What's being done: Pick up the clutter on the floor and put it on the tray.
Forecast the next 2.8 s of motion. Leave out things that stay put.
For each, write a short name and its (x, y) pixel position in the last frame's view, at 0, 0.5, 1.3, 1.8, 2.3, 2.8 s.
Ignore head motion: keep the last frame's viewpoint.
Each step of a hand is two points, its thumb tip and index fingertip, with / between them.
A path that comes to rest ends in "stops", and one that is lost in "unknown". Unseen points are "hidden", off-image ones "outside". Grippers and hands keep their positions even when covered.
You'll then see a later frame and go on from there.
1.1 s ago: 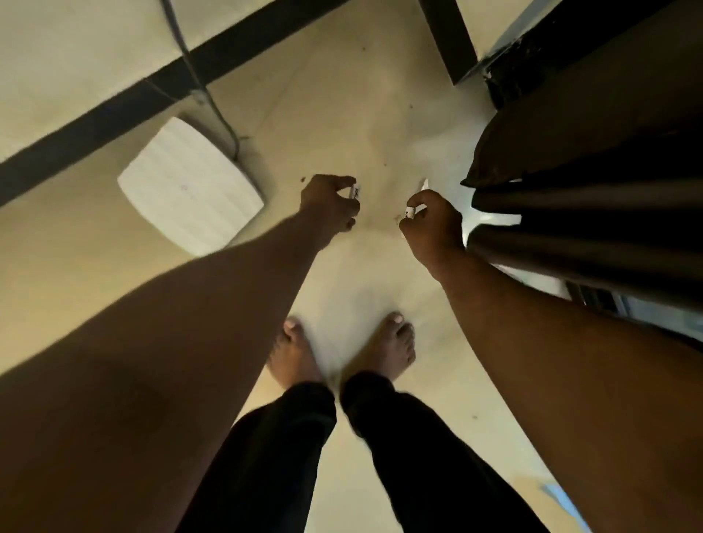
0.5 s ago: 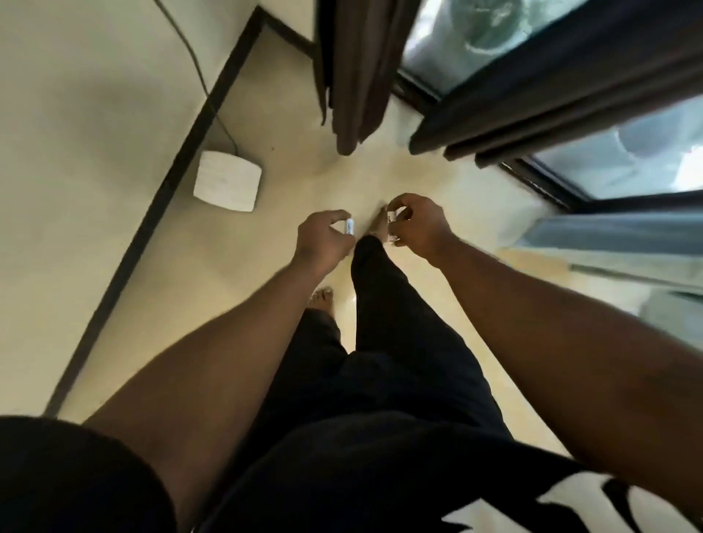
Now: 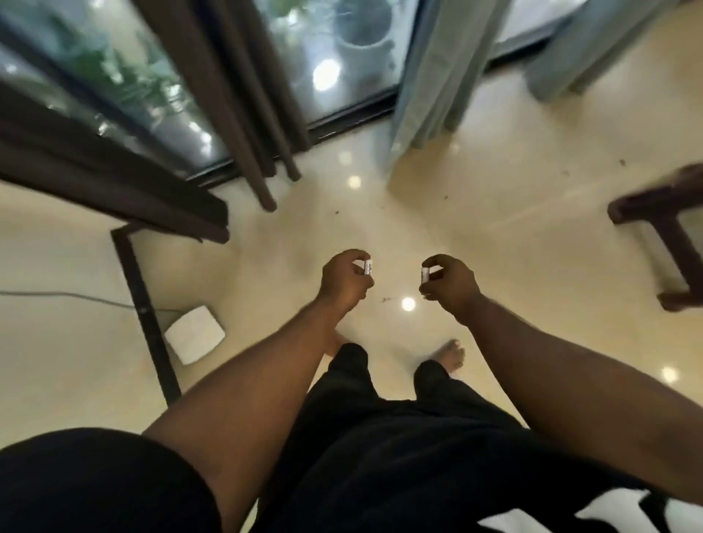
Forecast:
small white battery: (367, 267) (672, 288) outside outside outside outside
small white battery: (425, 275) outside outside outside outside outside
left hand: (367, 286)/(370, 264) (657, 303)/(668, 284) outside outside outside outside
right hand: (425, 294)/(422, 273) (699, 346)/outside outside outside outside outside

